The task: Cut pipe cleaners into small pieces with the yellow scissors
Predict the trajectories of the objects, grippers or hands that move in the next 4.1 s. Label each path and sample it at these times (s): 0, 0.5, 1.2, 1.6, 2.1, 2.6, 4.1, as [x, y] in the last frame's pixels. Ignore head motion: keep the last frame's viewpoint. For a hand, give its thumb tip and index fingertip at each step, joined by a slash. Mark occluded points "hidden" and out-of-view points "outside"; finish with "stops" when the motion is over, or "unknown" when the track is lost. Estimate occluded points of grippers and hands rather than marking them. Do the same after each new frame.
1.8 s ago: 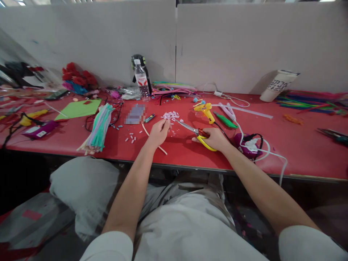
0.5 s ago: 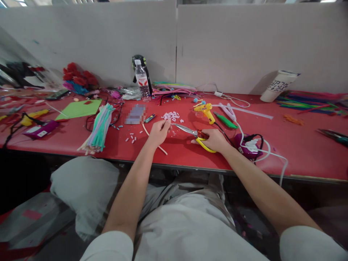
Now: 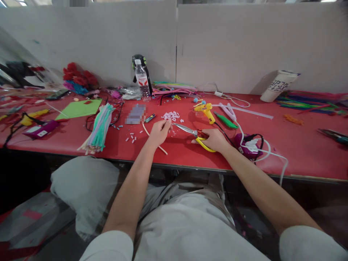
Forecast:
left hand: [172, 120]/[171, 130] [171, 119]/[171, 129] [171, 120]/[171, 128] [172, 121]/[172, 127] [172, 121]/[172, 127] [172, 121]/[172, 128] [162, 120]/[165, 119]

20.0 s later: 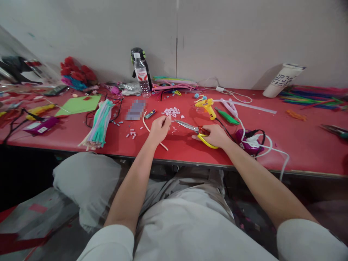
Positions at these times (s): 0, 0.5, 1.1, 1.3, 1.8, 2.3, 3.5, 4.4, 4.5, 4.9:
left hand: [171, 116]/[169, 128] [172, 116]/[170, 128] [172, 116]/[170, 128] [171, 116]/[169, 128] [172, 118]/[171, 126] [172, 118]/[171, 124] stops

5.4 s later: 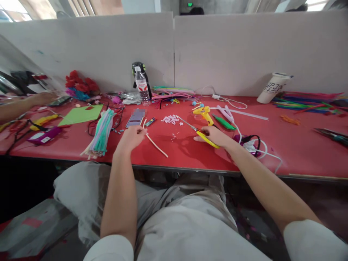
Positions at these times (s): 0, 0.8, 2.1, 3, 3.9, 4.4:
yellow-handled scissors: [198, 133] hidden [197, 120] [191, 133] stops
left hand: [147, 131]/[144, 137] [149, 126]/[149, 128] [170, 124]/[171, 124] [165, 126]/[165, 129] stops

